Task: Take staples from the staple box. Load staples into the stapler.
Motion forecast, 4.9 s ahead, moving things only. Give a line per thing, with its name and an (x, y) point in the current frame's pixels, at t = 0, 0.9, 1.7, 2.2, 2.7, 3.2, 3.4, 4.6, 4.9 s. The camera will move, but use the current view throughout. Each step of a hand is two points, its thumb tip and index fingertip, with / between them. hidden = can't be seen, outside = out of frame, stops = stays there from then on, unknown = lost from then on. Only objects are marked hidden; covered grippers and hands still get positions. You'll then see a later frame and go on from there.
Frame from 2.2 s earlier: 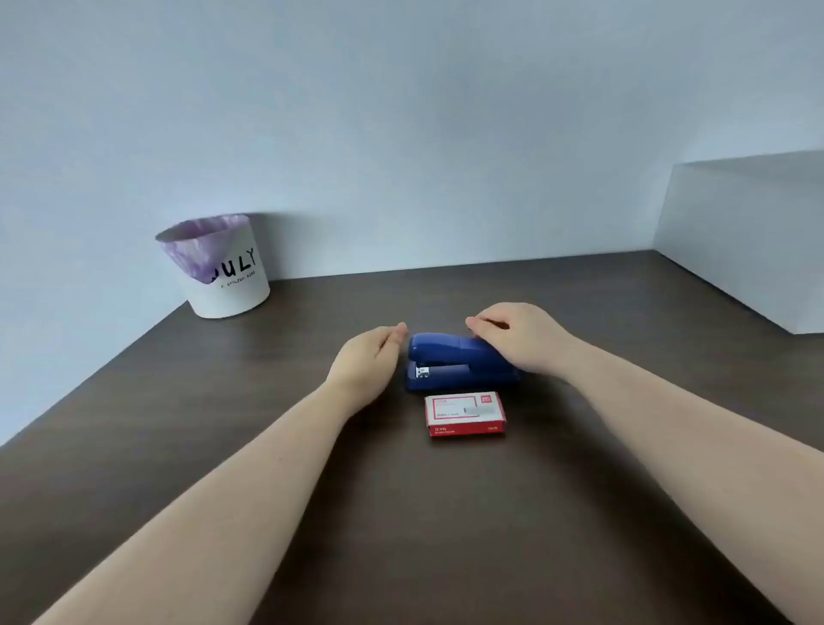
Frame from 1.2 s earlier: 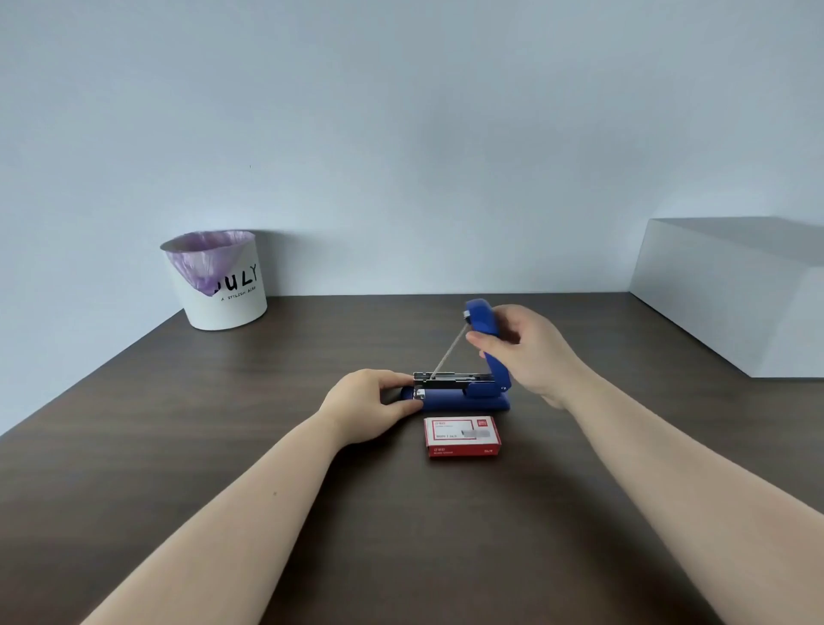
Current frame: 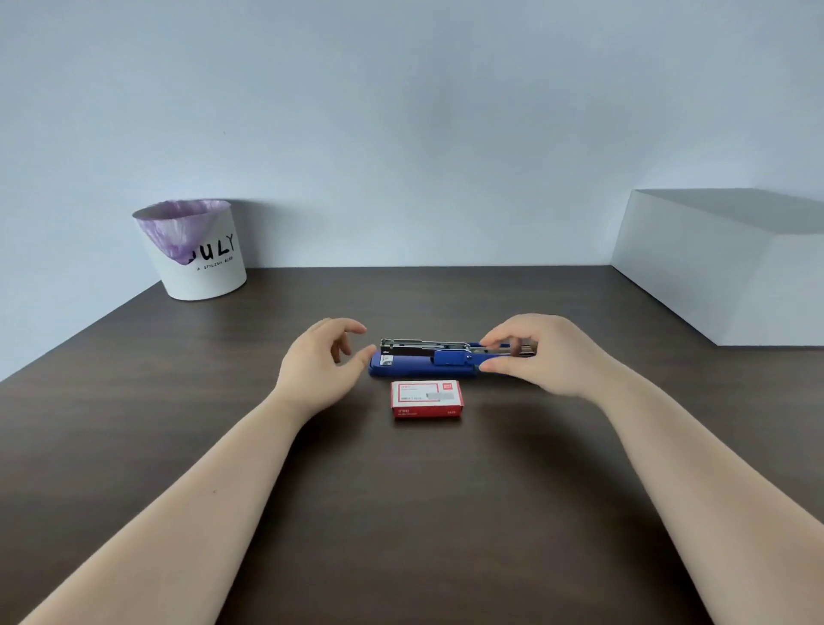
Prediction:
red and white staple box: (426, 398) (427, 364) (425, 361) (425, 373) (423, 377) (420, 377) (423, 378) (431, 402) (431, 403)
small strip of staples: hidden hidden hidden hidden hidden (453, 362) (475, 353) (468, 342) (448, 323)
left hand: (370, 349)/(366, 332) (419, 390)/(416, 353) (404, 375)/(403, 332) (407, 388)/(410, 351) (405, 391)/(410, 356) (399, 392)/(403, 357) (401, 393)/(403, 358) (416, 425)/(418, 384) (365, 336)/(367, 341)
right hand: (480, 363)/(477, 342) (452, 379)/(446, 351) (470, 396)/(465, 365) (463, 378)/(453, 367) (458, 383)/(457, 390) (456, 361)/(453, 363) (479, 351)/(476, 355) (476, 342)/(465, 343) (452, 318)/(445, 323)

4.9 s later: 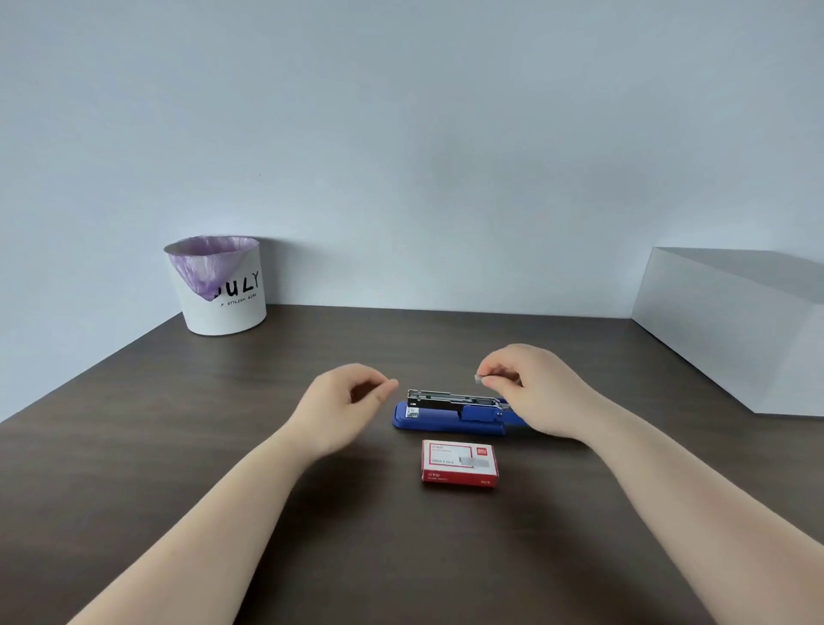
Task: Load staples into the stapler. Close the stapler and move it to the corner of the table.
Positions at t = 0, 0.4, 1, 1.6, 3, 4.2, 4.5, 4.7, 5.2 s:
blue stapler: (458, 414) (449, 412) (442, 412) (439, 412) (441, 412) (445, 409) (451, 406) (459, 405) (566, 375)
small strip of staples: (479, 379) (462, 397) (454, 397) (446, 396) hidden hidden hidden hidden hidden
left hand: (393, 388)/(394, 393) (405, 420)/(415, 396) (404, 418)/(413, 394) (403, 418)/(412, 395) (404, 418)/(411, 394) (405, 418)/(407, 396) (405, 418)/(406, 395) (402, 424)/(409, 399) (458, 333)/(455, 346)
right hand: (485, 374)/(476, 378) (468, 387)/(458, 392) (459, 388)/(452, 393) (453, 392)/(446, 397) (454, 400)/(458, 383) (436, 402)/(434, 383) (461, 405)/(450, 377) (473, 404)/(462, 383) (558, 377)/(571, 380)

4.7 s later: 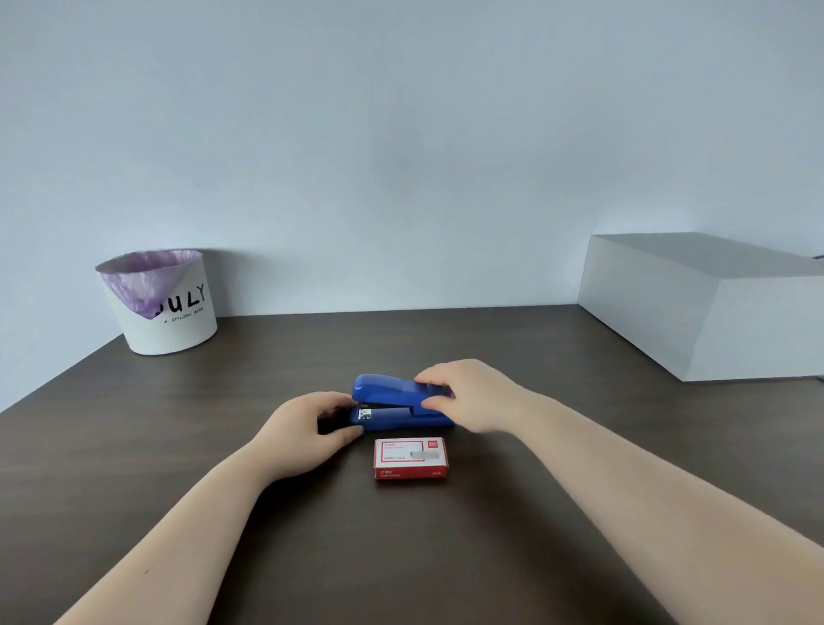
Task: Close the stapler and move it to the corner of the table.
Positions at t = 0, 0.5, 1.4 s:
blue stapler: (402, 402) (490, 365) (584, 305)
left hand: (355, 426)/(362, 401) (406, 331)/(405, 345) (548, 328)/(547, 333)
right hand: (423, 399)/(413, 380) (505, 366)/(517, 367) (599, 310)/(597, 311)

